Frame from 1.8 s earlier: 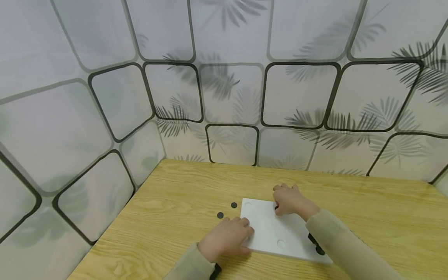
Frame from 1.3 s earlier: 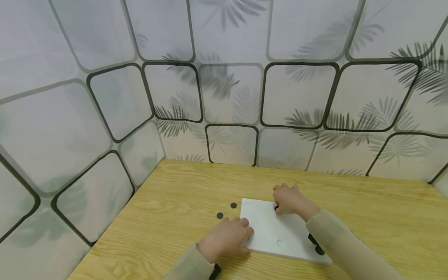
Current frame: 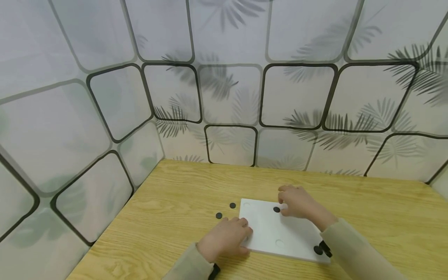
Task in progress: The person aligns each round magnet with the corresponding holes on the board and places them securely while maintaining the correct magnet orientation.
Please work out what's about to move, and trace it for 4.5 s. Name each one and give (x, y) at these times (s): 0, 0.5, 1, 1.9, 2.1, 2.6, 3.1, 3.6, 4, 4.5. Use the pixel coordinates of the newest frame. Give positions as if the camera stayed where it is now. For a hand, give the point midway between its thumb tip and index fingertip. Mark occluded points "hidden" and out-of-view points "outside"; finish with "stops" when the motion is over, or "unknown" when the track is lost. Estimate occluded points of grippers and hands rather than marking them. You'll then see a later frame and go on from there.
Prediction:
right hand: (281, 208) (286, 211) (290, 217) (293, 221) (295, 223) (305, 227) (307, 232) (308, 243) (311, 249) (312, 251)

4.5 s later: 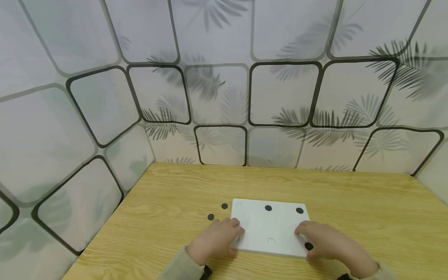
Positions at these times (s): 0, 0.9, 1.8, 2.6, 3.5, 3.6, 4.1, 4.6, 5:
left hand: (240, 246) (240, 245) (240, 244) (231, 226) (221, 225) (220, 227) (217, 232) stops

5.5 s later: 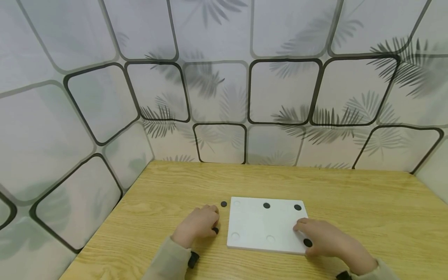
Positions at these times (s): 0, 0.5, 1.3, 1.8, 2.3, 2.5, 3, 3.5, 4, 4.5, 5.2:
round black magnet: (215, 230) (214, 232) (214, 229) (219, 229) (227, 228) (232, 231) (245, 229) (260, 230) (268, 235) (273, 239) (273, 239)
left hand: (214, 231) (213, 232) (211, 230) (217, 231) (226, 232) (228, 234) (241, 231) (255, 232) (265, 238) (271, 240) (271, 240)

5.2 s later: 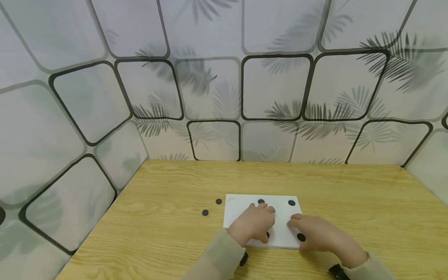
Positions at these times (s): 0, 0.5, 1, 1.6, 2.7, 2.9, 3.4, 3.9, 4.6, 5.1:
left hand: (265, 235) (265, 233) (265, 231) (266, 231) (282, 221) (278, 221) (264, 212) (246, 207) (227, 204) (222, 203)

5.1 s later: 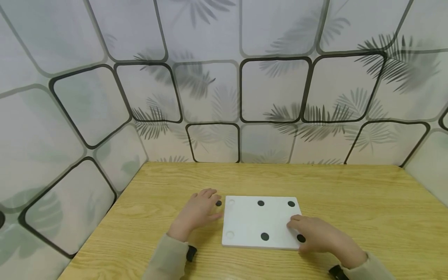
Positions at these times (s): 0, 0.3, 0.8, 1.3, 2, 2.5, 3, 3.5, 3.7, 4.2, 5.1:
left hand: (222, 206) (218, 208) (210, 209) (208, 210) (206, 217) (206, 219) (206, 218) (206, 219) (206, 221) (205, 225) (204, 225)

